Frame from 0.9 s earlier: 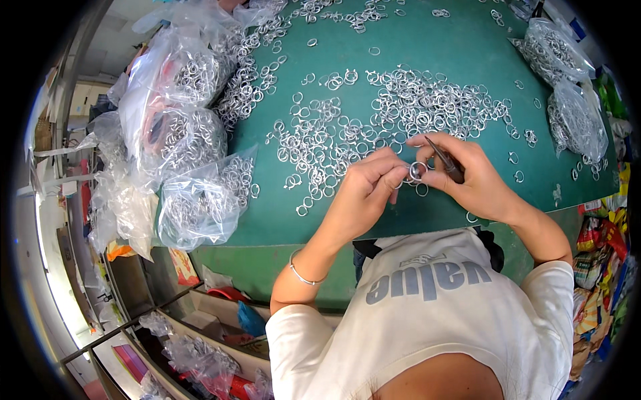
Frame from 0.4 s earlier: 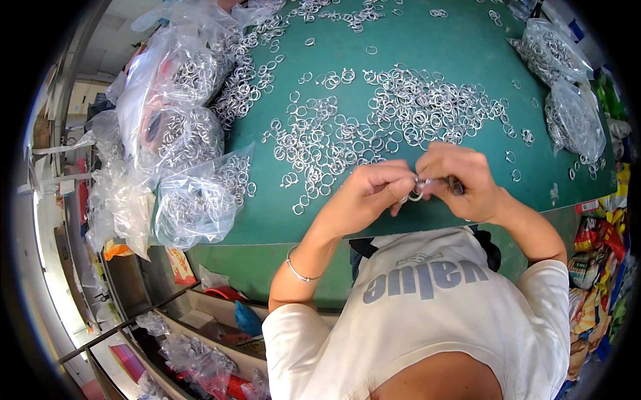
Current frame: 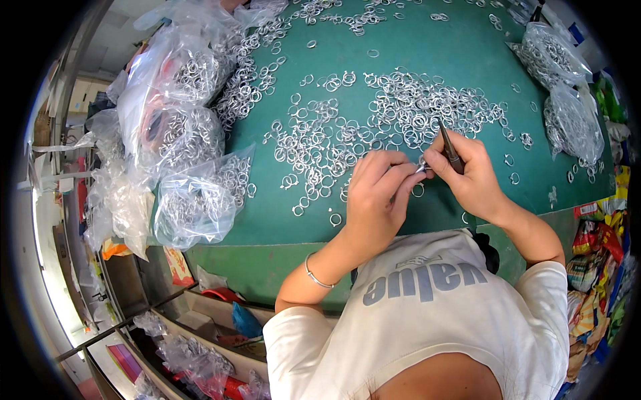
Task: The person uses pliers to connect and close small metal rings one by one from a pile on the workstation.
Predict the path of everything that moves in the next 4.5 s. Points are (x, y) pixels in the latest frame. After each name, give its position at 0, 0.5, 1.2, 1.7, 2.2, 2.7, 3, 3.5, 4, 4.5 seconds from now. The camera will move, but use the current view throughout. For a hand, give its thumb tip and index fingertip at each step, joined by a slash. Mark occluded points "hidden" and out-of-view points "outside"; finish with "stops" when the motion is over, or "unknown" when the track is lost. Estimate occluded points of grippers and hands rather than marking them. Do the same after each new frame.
dark needle-nose pliers: (452, 154) (443, 151) (448, 167) (445, 180) (443, 184) (442, 134) (437, 149) (445, 167) (445, 179) (443, 169)
bunch of linked silver rings: (421, 168) (416, 171) (411, 173) (410, 179) (411, 182) (387, 156) (403, 154) (412, 167) (411, 178) (415, 174)
left hand: (414, 179)/(411, 173) (401, 168)/(399, 169) (396, 173)/(401, 164) (406, 177)/(410, 174) (406, 177)/(407, 178) (377, 146)/(392, 149) (395, 154)/(397, 146) (397, 169)/(403, 168) (401, 173)/(406, 185) (404, 174)/(410, 187)
right hand: (424, 154)/(434, 161) (416, 157)/(432, 175) (419, 167)/(429, 166) (418, 181)/(425, 173) (421, 183)/(427, 176) (425, 134)/(430, 129) (410, 154)/(410, 160) (418, 169)/(427, 161) (420, 181)/(427, 173) (419, 179)/(428, 178)

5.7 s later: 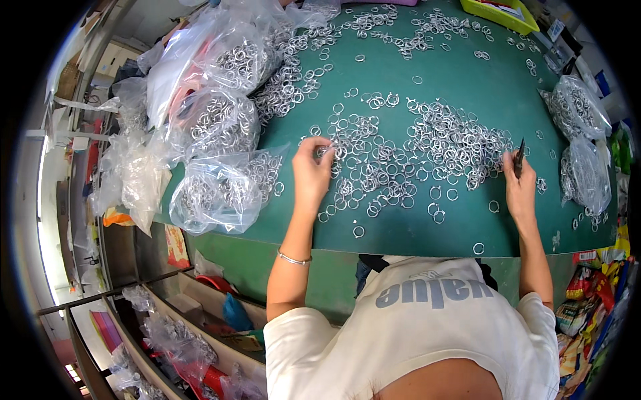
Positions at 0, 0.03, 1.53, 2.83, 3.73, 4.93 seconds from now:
dark needle-nose pliers: (519, 163) (520, 162) (451, 129) (459, 170) (464, 200) (478, 177)
bunch of linked silver rings: (335, 150) (336, 150) (420, 145) (430, 154) (452, 195) (458, 174)
left hand: (332, 150)/(328, 145) (330, 148)/(327, 143) (423, 157)/(416, 138) (426, 159)/(427, 150) (453, 208)/(455, 186) (458, 173)/(466, 170)
right hand: (504, 153)/(506, 165) (504, 152)/(507, 165) (425, 135)/(433, 141) (448, 173)/(465, 172) (470, 210)/(474, 196) (465, 183)/(454, 181)

